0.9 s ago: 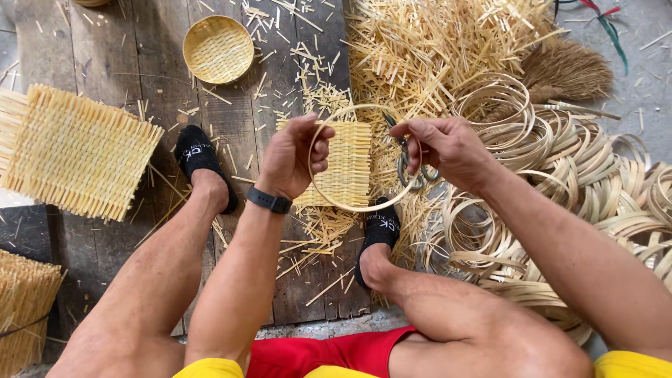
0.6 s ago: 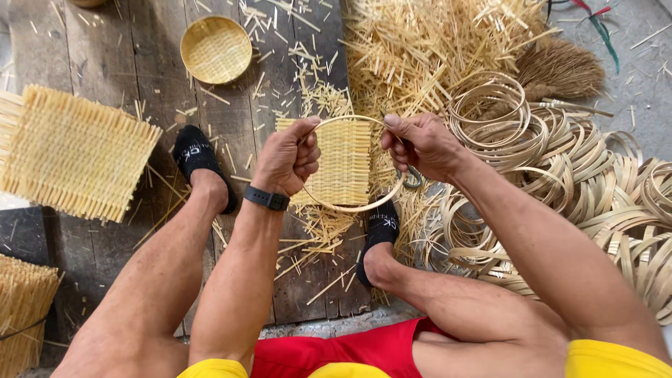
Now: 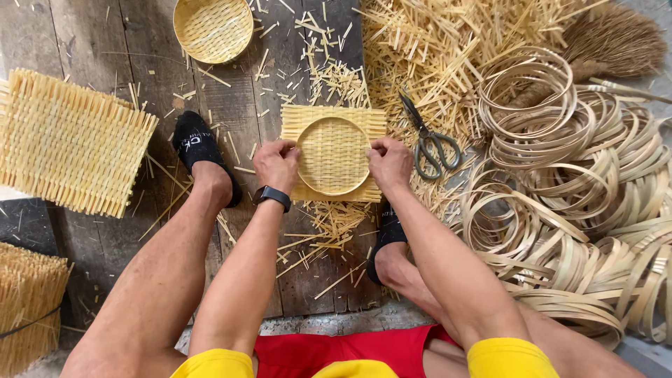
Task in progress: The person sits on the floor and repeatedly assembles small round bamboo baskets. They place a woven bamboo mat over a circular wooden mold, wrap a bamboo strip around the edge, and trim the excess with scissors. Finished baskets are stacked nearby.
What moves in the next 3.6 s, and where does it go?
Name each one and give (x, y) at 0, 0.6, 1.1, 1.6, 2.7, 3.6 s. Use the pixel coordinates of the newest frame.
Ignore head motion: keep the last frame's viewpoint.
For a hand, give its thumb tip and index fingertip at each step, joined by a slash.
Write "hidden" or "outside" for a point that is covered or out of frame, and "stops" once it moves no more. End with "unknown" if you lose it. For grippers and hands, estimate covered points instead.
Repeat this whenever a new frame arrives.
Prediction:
thin bamboo ring: (334, 155) (330, 156) (339, 148) (339, 133) (340, 141) hidden
square woven bamboo mat: (333, 153) (333, 153) (333, 153) (333, 153) (335, 134) (341, 162)
round wooden mold: hidden hidden hidden outside outside (332, 155)
left hand: (294, 149)/(293, 144) (293, 154)/(287, 149) (302, 146)/(295, 141) (300, 132)/(295, 128) (336, 89)/(335, 96) (324, 194)/(329, 187)
right hand: (370, 151)/(372, 150) (365, 150)/(365, 145) (369, 137)/(374, 132) (370, 126)/(377, 121) (348, 95)/(353, 109) (432, 164)/(444, 161)

